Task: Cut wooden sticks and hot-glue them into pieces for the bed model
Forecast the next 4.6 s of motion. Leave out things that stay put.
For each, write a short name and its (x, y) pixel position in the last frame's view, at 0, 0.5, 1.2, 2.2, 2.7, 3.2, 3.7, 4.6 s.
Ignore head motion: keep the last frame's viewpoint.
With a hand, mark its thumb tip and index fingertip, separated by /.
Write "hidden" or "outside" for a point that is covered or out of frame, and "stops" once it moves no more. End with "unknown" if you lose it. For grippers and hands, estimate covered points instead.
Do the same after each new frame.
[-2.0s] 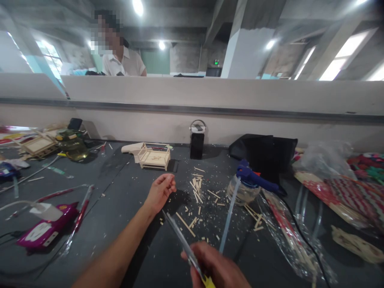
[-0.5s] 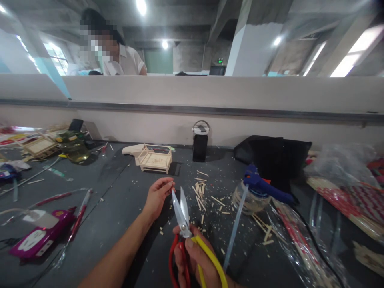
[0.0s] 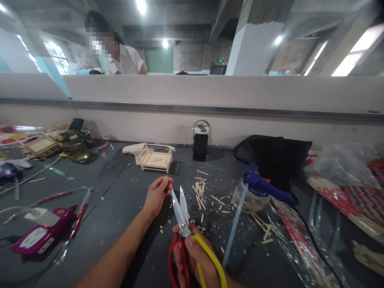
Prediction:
left hand: (170, 178)/(172, 181) (171, 181)/(171, 178) (169, 193)/(172, 191) (157, 160)/(164, 161) (156, 161)/(162, 160) (154, 162)/(160, 162) (152, 166)/(159, 163) (151, 167)/(156, 167)

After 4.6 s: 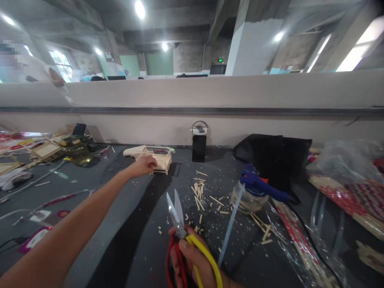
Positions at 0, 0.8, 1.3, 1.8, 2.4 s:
small wooden star piece: (153, 166) (150, 174) hidden hidden hidden
small wooden star piece: (153, 166) (149, 173) hidden hidden hidden
left hand: (151, 169)/(156, 169) (152, 178)/(148, 175) unknown
right hand: (181, 239)/(172, 233) (181, 239)/(172, 232) (181, 240)/(172, 232) (180, 241)/(172, 233) (180, 248)/(172, 237)

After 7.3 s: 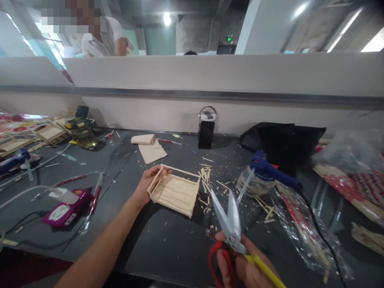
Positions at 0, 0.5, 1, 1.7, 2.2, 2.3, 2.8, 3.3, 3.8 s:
scissors with red and yellow handles: (235, 244) (206, 215) (209, 211) (210, 208) (214, 206) (215, 206) (215, 207) (209, 212) (208, 213)
wooden stick bed model: (176, 193) (174, 195) (173, 186) (181, 189) (174, 194) (173, 195) (168, 226) (169, 228) (168, 230)
left hand: (168, 171)/(168, 171) (169, 176)/(169, 175) (163, 171)/(162, 171) (171, 177)/(171, 177) (169, 174)/(169, 176) (168, 174)/(169, 177) (173, 193)/(173, 196) (171, 198)/(177, 189) (156, 174)/(157, 177)
right hand: (238, 256)/(213, 239) (198, 221)/(193, 208) (200, 211)/(202, 195) (202, 206)/(204, 191) (204, 204)/(207, 190) (205, 203)/(208, 190) (204, 205)/(206, 191) (201, 209)/(203, 194) (200, 211)/(201, 194)

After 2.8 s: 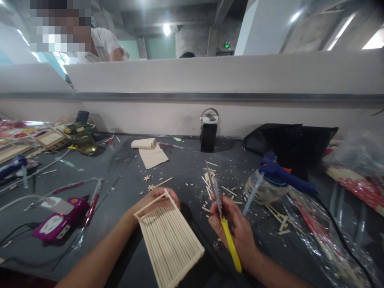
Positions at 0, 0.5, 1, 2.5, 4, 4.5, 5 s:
scissors with red and yellow handles: (223, 218) (216, 223) stops
wooden stick bed model: (170, 240) (171, 243) (171, 245) (158, 222) (177, 210) (178, 203) (178, 203)
left hand: (175, 201)/(176, 205) (173, 207)/(179, 196) (157, 180)/(158, 183) (174, 188)/(176, 188) (161, 192)/(165, 187) (159, 174)/(165, 186) (161, 178)/(162, 189)
right hand: (211, 215)/(212, 198) (206, 219)/(208, 202) stops

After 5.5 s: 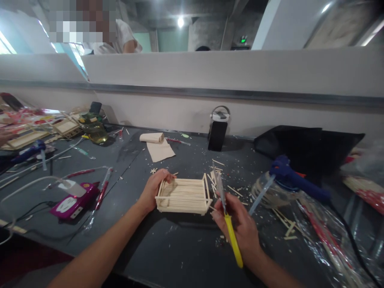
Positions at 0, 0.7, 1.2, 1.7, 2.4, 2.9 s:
wooden stick bed model: (183, 195) (181, 194) (182, 176) (191, 182) stops
left hand: (168, 172)/(167, 182) (165, 169)/(164, 181) (158, 164)/(162, 176) (183, 191)/(179, 191) (185, 195)/(180, 195) (176, 183)/(176, 179)

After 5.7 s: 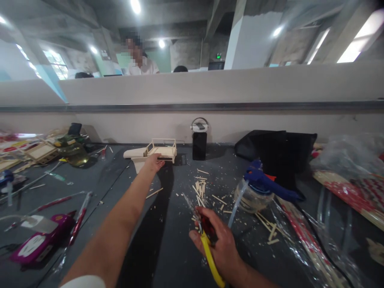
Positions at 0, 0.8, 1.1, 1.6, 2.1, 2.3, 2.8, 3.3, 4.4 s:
scissors with red and yellow handles: (202, 232) (201, 232) (201, 231) (190, 240) (183, 248) (184, 251) stops
small wooden star piece: (140, 200) (140, 200) (140, 201) (141, 201) (141, 202) (156, 194) (195, 215) (194, 223) (194, 223)
left hand: (158, 151)/(160, 153) (144, 181)/(140, 189) (152, 194)/(153, 195) (140, 198)/(141, 196) (145, 201)/(143, 200) (157, 198)/(156, 193) (198, 221)/(195, 211) (194, 228)/(193, 215) (195, 227)/(194, 217)
right hand: (193, 231)/(195, 211) (192, 231)/(194, 213) (193, 231)/(195, 212) (188, 242)/(185, 222) (192, 260)/(176, 236) (198, 264)/(178, 240) (205, 214)/(197, 206) (199, 223)/(194, 224) (200, 224)/(196, 227)

